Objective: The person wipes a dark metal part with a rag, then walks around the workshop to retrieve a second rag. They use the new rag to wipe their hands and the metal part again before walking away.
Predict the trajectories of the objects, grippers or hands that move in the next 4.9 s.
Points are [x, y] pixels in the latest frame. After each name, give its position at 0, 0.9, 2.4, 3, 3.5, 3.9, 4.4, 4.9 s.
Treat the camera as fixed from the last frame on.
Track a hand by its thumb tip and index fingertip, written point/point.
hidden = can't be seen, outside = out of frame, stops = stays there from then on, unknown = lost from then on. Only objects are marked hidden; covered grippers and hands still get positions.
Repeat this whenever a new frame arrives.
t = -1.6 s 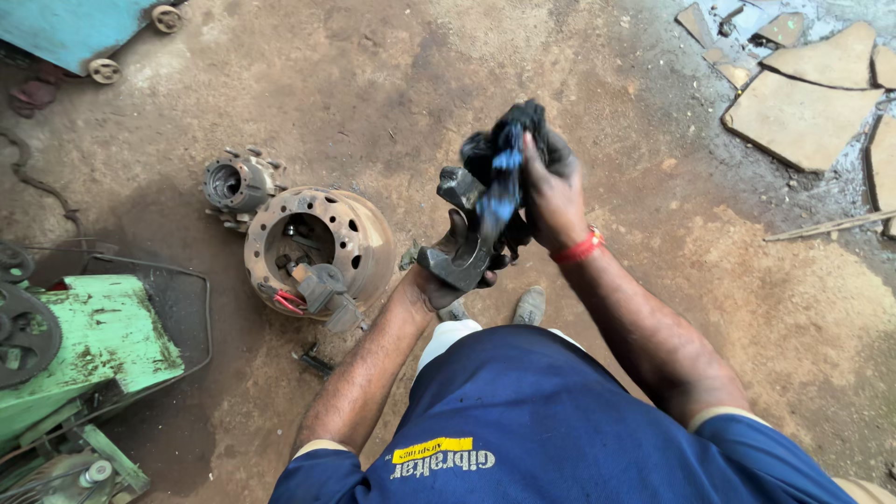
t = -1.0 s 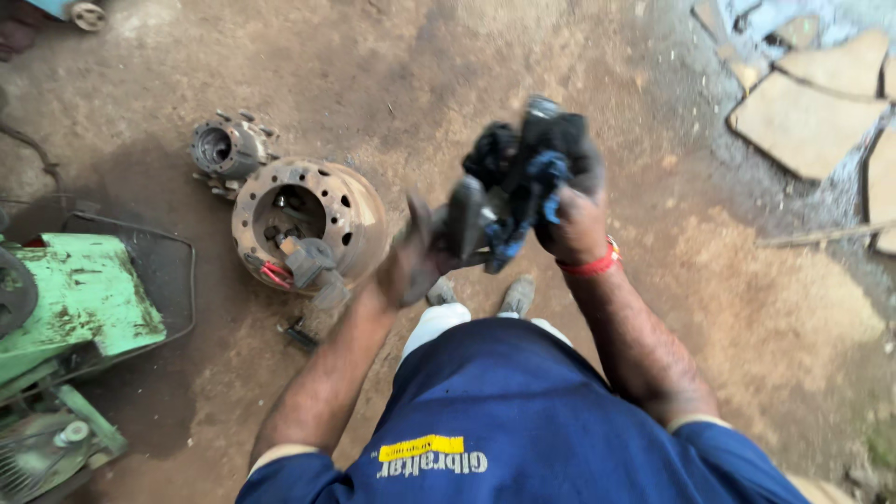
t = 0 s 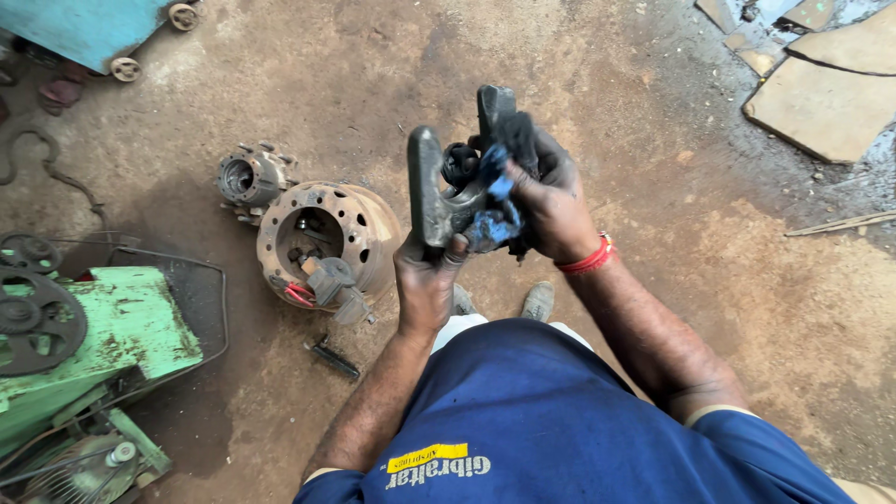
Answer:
dark U-shaped metal part: [459, 207] [412, 221] [361, 201] [332, 223] [413, 225] [427, 234] [437, 236] [426, 235]
black and blue rag: [494, 182] [491, 210] [371, 170] [399, 187] [427, 208] [420, 199] [428, 226] [554, 176]
left hand: [464, 239]/[463, 219] [368, 232]/[402, 190] [331, 216]/[370, 208] [327, 256]/[364, 238] [363, 226]/[403, 214] [373, 231]/[413, 217] [379, 239]/[426, 221] [391, 236]/[405, 199]
right hand: [508, 162]/[503, 122] [519, 207]/[549, 157] [409, 190]/[369, 169] [408, 181]/[390, 149] [438, 183]/[424, 156] [445, 208]/[421, 183] [439, 237]/[400, 210] [556, 151]/[544, 127]

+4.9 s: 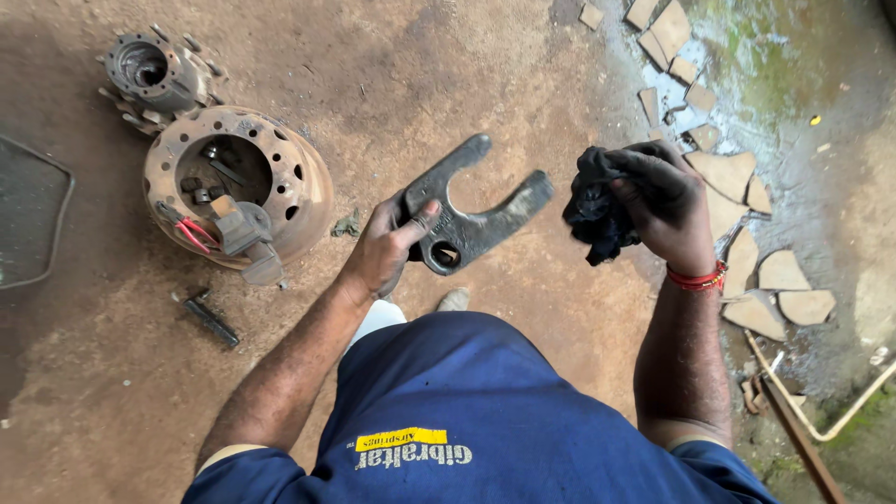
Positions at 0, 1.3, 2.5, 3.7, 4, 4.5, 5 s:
dark U-shaped metal part: [469, 221] [245, 339] [122, 318] [99, 179] [79, 162] [55, 146] [49, 148]
black and blue rag: [605, 204] [367, 271] [271, 199] [124, 169] [110, 156] [101, 151] [33, 119]
left hand: [437, 211]/[452, 177] [218, 354]/[227, 342] [82, 352]/[110, 316] [87, 208]/[111, 190] [57, 184]/[105, 167] [22, 168]/[61, 140] [15, 168]/[62, 139]
right hand: [613, 183]/[613, 158] [366, 252]/[348, 238] [266, 183]/[251, 165] [115, 168]/[129, 156] [113, 160]/[125, 153] [146, 168]/[77, 149] [61, 133]/outside

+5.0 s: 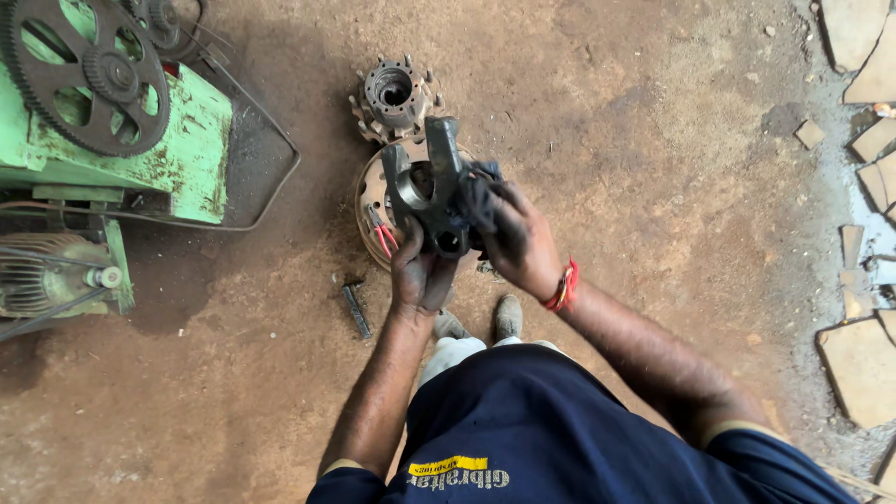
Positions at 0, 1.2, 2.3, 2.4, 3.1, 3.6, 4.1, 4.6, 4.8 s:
dark U-shaped metal part: [431, 203] [437, 208] [476, 237] [477, 239] [484, 268] [489, 262] [492, 267] [476, 266] [491, 265]
black and blue rag: [476, 204] [502, 234] [565, 235] [561, 243] [514, 248] [477, 247] [590, 213] [565, 248] [510, 245]
left hand: [409, 215]/[437, 195] [424, 221]/[442, 200] [453, 244]/[450, 223] [453, 247]/[450, 227] [467, 273]/[470, 260] [477, 268]/[477, 254] [463, 269]/[469, 260] [435, 259]/[466, 240] [449, 260]/[481, 241]
right hand: [483, 216]/[472, 181] [494, 223]/[497, 212] [588, 205]/[579, 194] [571, 222]/[578, 204] [507, 280]/[478, 265] [496, 265]/[471, 246] [601, 184]/[602, 175] [580, 231]/[579, 218] [531, 250]/[525, 232]

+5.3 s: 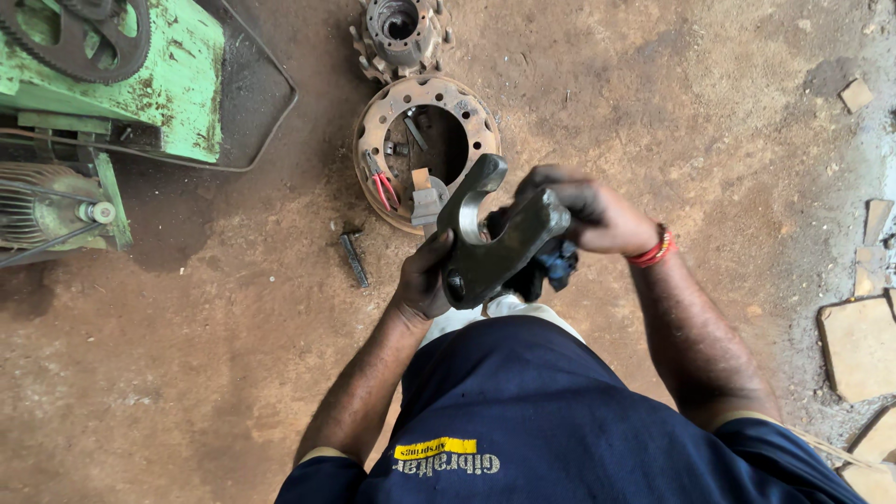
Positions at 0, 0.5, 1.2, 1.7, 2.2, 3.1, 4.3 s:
dark U-shaped metal part: [494, 246] [431, 258] [425, 254] [419, 255] [430, 287] [448, 274] [511, 267]
black and blue rag: [546, 259] [564, 225] [559, 227] [556, 234] [568, 240] [575, 240] [586, 266]
left hand: [443, 231]/[484, 207] [414, 242]/[449, 257] [446, 238]/[458, 250] [460, 245]/[458, 254] [480, 268]/[469, 285] [484, 263]/[482, 277] [470, 255]/[493, 234]
right hand: [555, 226]/[519, 209] [575, 203]/[569, 187] [564, 215]/[556, 194] [562, 230]/[555, 205] [573, 232]/[570, 211] [579, 230]/[581, 211] [573, 224]/[559, 202]

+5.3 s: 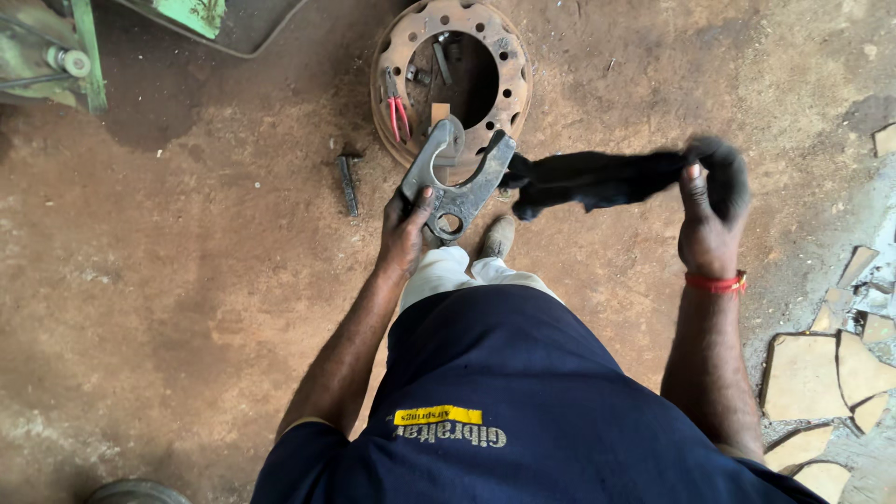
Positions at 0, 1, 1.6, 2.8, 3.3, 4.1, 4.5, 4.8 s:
dark U-shaped metal part: [454, 190] [477, 162] [468, 168] [469, 178] [457, 181] [503, 157] [493, 120] [494, 131]
black and blue rag: [602, 179] [493, 188] [523, 176] [499, 205] [476, 215] [518, 185] [506, 146] [503, 166]
left hand: [427, 196]/[432, 180] [467, 176]/[453, 157] [457, 180]/[449, 161] [448, 180]/[450, 172] [438, 194]/[438, 177] [491, 165]/[502, 172] [486, 144]/[484, 148] [484, 174]/[482, 178]
right hand: [662, 174]/[675, 146] [492, 199]/[496, 167] [522, 156]/[515, 143] [489, 242]/[477, 209] [467, 216]/[467, 216] [514, 182]/[512, 180] [501, 144]/[500, 144] [504, 165]/[512, 167]

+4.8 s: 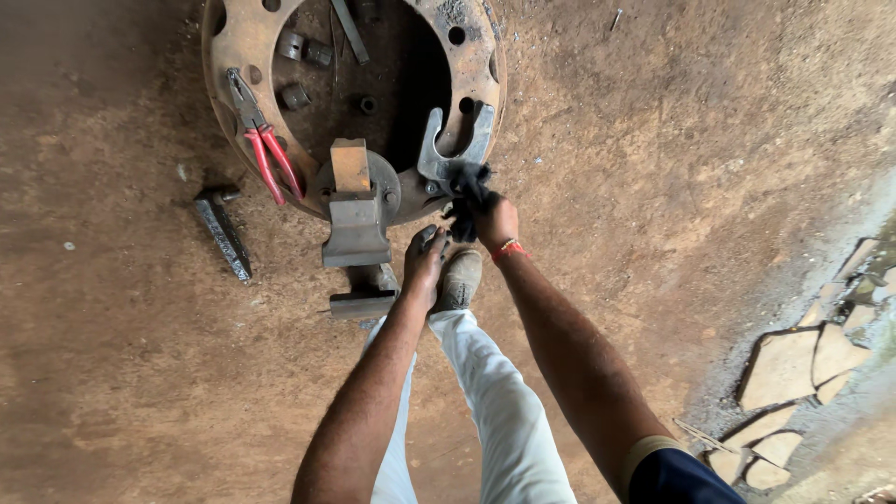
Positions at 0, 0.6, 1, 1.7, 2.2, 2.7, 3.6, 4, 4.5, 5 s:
black and blue rag: [468, 199] [526, 341] [655, 407] outside outside hidden outside outside outside outside
left hand: [441, 229]/[437, 223] [457, 286]/[446, 263] [498, 369]/[510, 349] outside outside unknown
right hand: [470, 199]/[482, 199] [566, 357]/[554, 326] [801, 473]/[831, 383] outside outside outside unknown

